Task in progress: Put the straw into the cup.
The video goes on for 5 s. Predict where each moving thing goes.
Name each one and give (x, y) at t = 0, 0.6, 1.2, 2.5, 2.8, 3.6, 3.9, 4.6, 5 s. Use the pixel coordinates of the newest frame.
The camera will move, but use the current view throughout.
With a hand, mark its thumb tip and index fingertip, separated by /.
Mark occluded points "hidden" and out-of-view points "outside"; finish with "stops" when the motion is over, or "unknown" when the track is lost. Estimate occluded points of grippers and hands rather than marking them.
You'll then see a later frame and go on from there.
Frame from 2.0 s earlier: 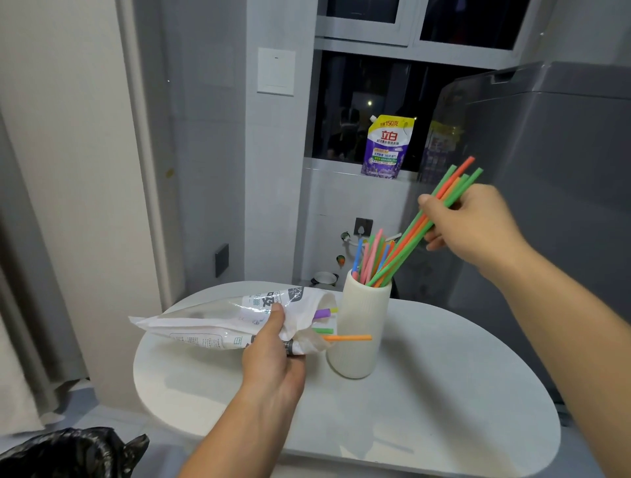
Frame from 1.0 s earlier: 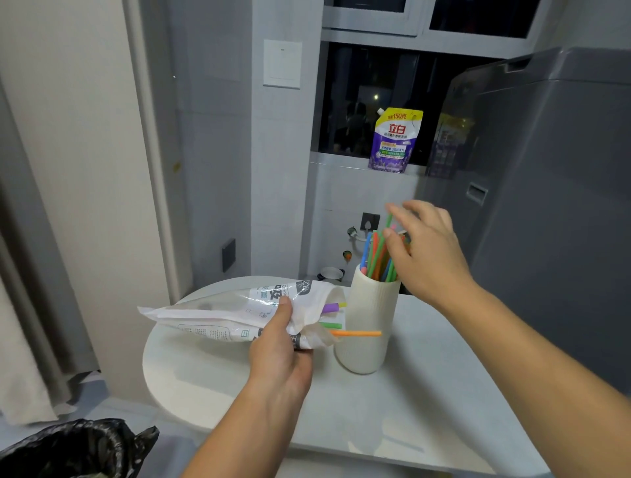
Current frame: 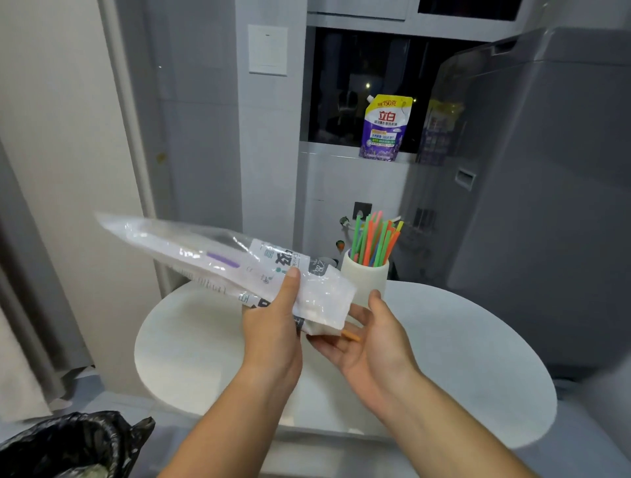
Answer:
plastic straw wrapper: (232, 269) (224, 271) (232, 294) (200, 301) (195, 303) (224, 303) (226, 303) stops
bunch of purple, orange, yellow and green straws: (276, 291) (296, 305) (324, 299) (391, 256) (417, 246) (476, 216) (472, 209) (414, 202) (386, 225)
left hand: (295, 270)/(290, 261) (275, 274)/(265, 270) (281, 277)/(287, 277) (246, 278)/(245, 280) (243, 281)/(241, 283) (269, 288)/(267, 285) (273, 287)/(269, 284) stops
right hand: (369, 292)/(329, 301) (346, 302)/(338, 312) (356, 288)/(353, 287) (431, 238)/(420, 248) (472, 218)/(465, 230) (533, 177)/(521, 197) (521, 167)/(509, 187) (427, 152)/(426, 167) (388, 188)/(391, 202)

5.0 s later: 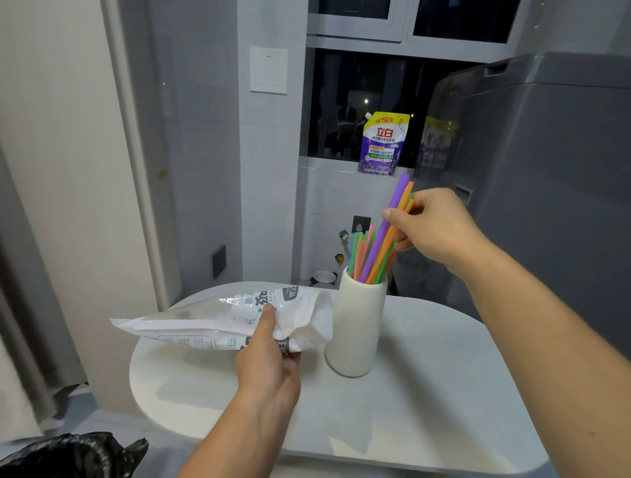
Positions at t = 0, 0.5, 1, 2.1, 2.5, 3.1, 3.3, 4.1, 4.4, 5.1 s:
plastic straw wrapper: (229, 320) (232, 319) (232, 319) (248, 266) (261, 258) (197, 267) (201, 269) (215, 278) (215, 280) (247, 240)
bunch of purple, orange, yellow and green straws: (385, 242) (373, 263) (366, 268) (371, 267) stops
bunch of pink, orange and green straws: hidden hidden hidden (238, 259) (259, 261) (245, 294) (254, 299) (279, 300) (286, 304) (284, 294)
left hand: (274, 304)/(271, 300) (278, 304)/(273, 299) (277, 303)/(275, 299) (329, 307)/(323, 286) (286, 284)/(323, 275) (291, 285)/(280, 263) (294, 286)/(285, 265) (287, 281)/(285, 268) (283, 289)/(277, 268) (306, 296)/(305, 266)
right hand: (386, 207)/(389, 220) (364, 238)/(385, 241) (363, 253)/(371, 217) (358, 304)/(331, 299) (352, 322)/(324, 313) (333, 327)/(328, 329) (326, 338)/(322, 332) (342, 334)/(336, 332) (360, 310)/(341, 321) (363, 323)/(328, 337)

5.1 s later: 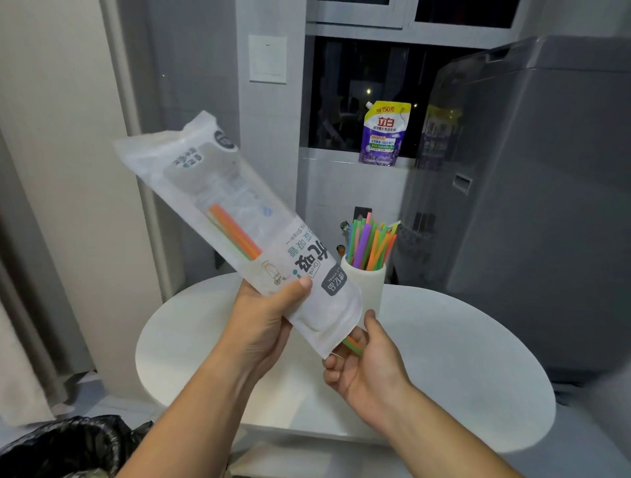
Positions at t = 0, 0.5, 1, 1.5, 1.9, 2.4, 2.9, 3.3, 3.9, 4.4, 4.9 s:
plastic straw wrapper: (246, 227) (218, 210) (194, 238) (174, 266) (166, 277) (217, 282) (233, 286) stops
bunch of pink, orange and green straws: (284, 280) (283, 294) (289, 293) (321, 283) (402, 268) (444, 228) (445, 228) (452, 220) (440, 210) (427, 222) (421, 221)
left hand: (304, 281)/(304, 253) (288, 271)/(285, 239) (264, 267)/(256, 238) (240, 264)/(233, 245) (234, 271)/(227, 255) (273, 284)/(269, 265) (285, 291)/(283, 273) (282, 290)/(278, 271) stops
right hand: (360, 308)/(326, 322) (347, 314)/(316, 328) (336, 316)/(336, 317) (383, 297)/(382, 297) (455, 268)/(456, 270) (492, 212)/(496, 216) (488, 204)/(495, 211) (493, 194)/(504, 200) (478, 183)/(489, 188) (462, 193)/(468, 201) (449, 188)/(454, 198)

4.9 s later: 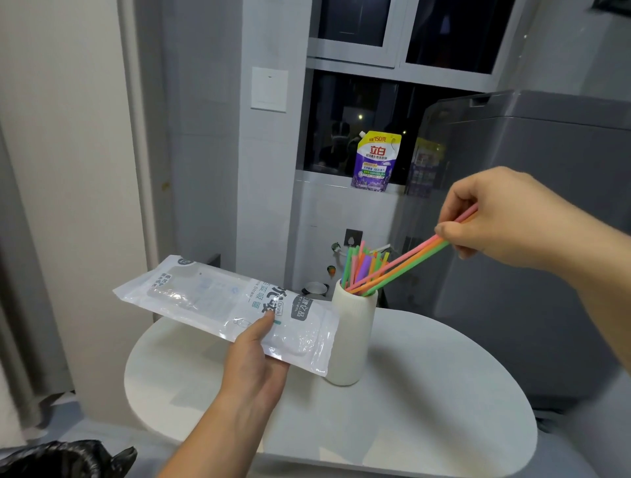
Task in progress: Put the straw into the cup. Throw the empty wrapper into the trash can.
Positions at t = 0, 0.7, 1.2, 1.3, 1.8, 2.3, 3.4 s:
plastic straw wrapper: (232, 310) (235, 313) (238, 318) (238, 318) (240, 319) (239, 315) outside
bunch of pink, orange and green straws: (412, 256) (382, 234) (363, 252) (359, 260) (354, 277) (354, 277) hidden
left hand: (277, 315)/(272, 297) (278, 317)/(275, 299) (280, 321)/(277, 303) (280, 320)/(278, 303) (281, 320)/(279, 303) (281, 318)/(279, 299) outside
right hand: (437, 226)/(441, 237) (385, 201)/(399, 194) (356, 218)/(363, 215) (351, 225)/(357, 229) (340, 242)/(345, 212) (362, 228)/(363, 221) outside

